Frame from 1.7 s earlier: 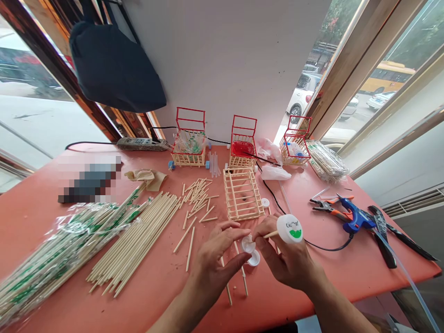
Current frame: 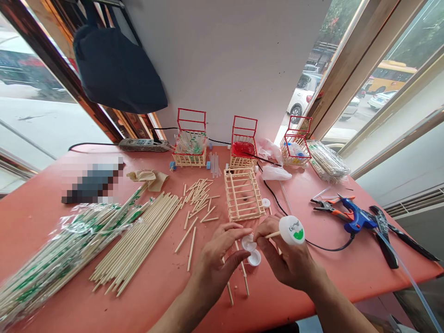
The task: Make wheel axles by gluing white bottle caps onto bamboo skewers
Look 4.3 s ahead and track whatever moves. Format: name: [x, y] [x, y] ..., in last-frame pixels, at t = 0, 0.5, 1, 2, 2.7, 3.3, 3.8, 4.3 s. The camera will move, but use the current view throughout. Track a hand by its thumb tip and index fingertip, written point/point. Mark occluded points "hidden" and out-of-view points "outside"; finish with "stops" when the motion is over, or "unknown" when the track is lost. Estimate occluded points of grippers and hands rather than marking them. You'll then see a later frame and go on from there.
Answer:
left hand: [250, 249]/[251, 233] [250, 248]/[252, 233] [252, 250]/[252, 235] [251, 252]/[250, 236] [255, 254]/[251, 238] [254, 253]/[248, 241] stops

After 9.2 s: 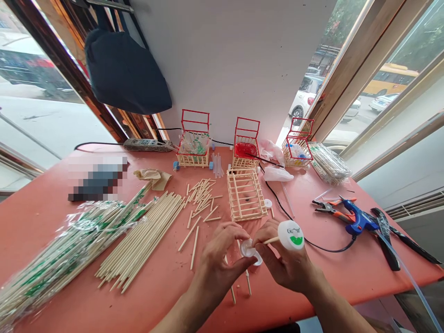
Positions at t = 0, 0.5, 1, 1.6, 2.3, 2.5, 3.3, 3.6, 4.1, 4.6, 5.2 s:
white bottle cap: [248, 247] [247, 246] [247, 247] [248, 245] [248, 245] [246, 243] [246, 242] stops
left hand: [256, 252]/[250, 242] [255, 251]/[249, 237] [256, 251]/[250, 241] [255, 250]/[247, 234] [254, 249]/[248, 237] [253, 248]/[244, 238] [249, 244]/[245, 234] [248, 245]/[243, 233] [247, 244]/[243, 229] [245, 242]/[242, 224] [248, 244]/[245, 229]
right hand: [259, 244]/[253, 252] [260, 243]/[255, 251] [259, 243]/[253, 254] [261, 244]/[256, 249] [259, 242]/[253, 248] [257, 243]/[251, 246] [255, 240]/[250, 244] [256, 239]/[250, 243] [257, 239]/[249, 241] [256, 240]/[248, 239] [254, 237]/[255, 244]

